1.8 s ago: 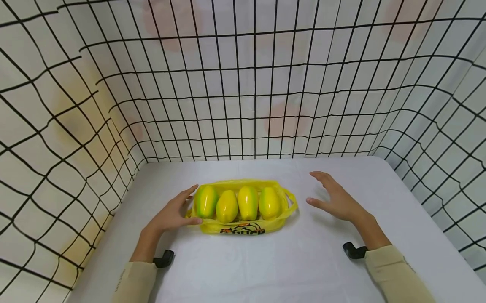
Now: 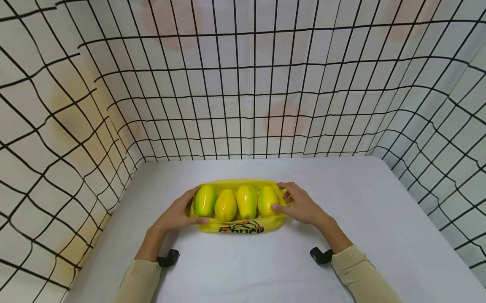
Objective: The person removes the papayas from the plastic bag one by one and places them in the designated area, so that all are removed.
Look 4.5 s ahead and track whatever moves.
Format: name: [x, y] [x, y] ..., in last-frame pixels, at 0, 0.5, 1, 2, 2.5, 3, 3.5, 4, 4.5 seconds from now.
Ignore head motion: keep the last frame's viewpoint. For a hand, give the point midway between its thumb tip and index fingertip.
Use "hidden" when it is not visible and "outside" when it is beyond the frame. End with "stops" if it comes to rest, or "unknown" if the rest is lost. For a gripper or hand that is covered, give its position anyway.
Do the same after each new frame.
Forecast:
yellow-green papaya: [268, 201] [268, 201] [268, 201] [269, 199] [271, 196] [275, 195] [279, 194] [286, 191] [292, 190]
right hand: [278, 196] [273, 199] [269, 200] [271, 196] [273, 195] [278, 192] [282, 191] [288, 189] [295, 188]

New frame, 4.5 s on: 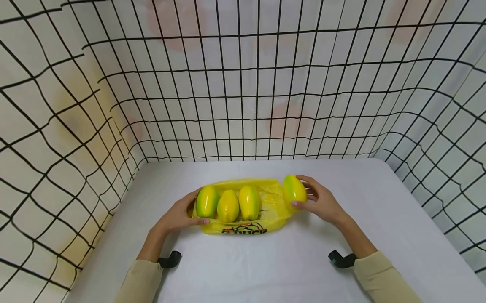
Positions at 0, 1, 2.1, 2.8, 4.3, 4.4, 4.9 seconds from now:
yellow-green papaya: [295, 192] [308, 196] [304, 201] stops
right hand: [297, 190] [309, 191] [305, 196] [308, 195] [298, 182] [294, 182] [278, 185]

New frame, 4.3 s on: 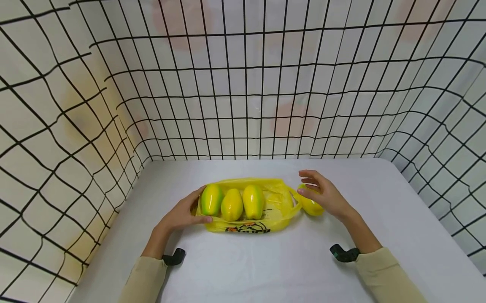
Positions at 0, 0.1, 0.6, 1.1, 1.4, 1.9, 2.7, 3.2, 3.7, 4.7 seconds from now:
yellow-green papaya: [254, 202] [254, 202] [254, 202] [254, 202] [254, 202] [253, 201] [256, 201] [260, 197] [270, 193] [291, 189]
right hand: [303, 182] [299, 182] [283, 184] [268, 188] [259, 192] [256, 194] [257, 193] [261, 190] [272, 187] [293, 183]

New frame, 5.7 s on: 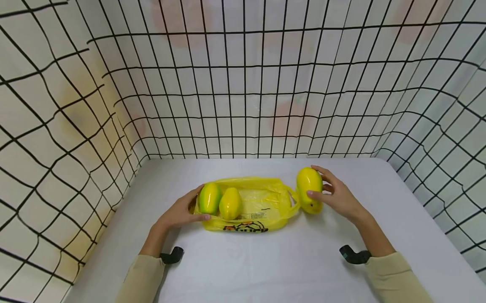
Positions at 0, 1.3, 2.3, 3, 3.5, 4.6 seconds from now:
yellow-green papaya: [309, 187] [332, 189] [331, 196] stops
right hand: [313, 179] [333, 180] [330, 187] [330, 189] [331, 189] [337, 182]

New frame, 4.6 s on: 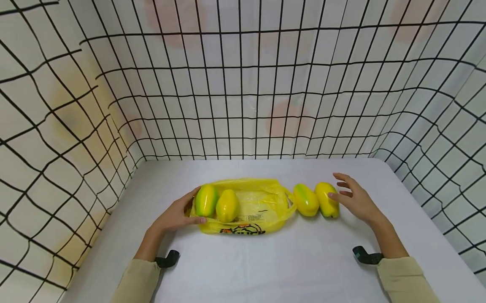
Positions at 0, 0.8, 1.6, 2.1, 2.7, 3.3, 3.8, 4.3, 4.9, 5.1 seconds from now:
right hand: [335, 183] [322, 178] [292, 184] [273, 189] [256, 192] [241, 197] [233, 201] stops

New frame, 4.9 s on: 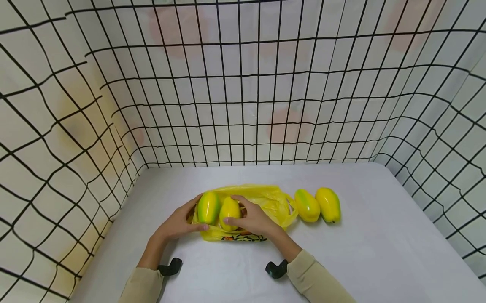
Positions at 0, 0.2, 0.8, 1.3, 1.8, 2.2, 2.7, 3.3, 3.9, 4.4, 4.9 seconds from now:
yellow-green papaya: [230, 214] [231, 213] [237, 211] [243, 209] [247, 208] [255, 205] [265, 203] [278, 198] [296, 193] [314, 189] [331, 188]
right hand: [232, 207] [233, 207] [239, 204] [245, 203] [250, 201] [256, 200] [268, 195] [281, 193] [300, 188] [319, 183] [336, 181]

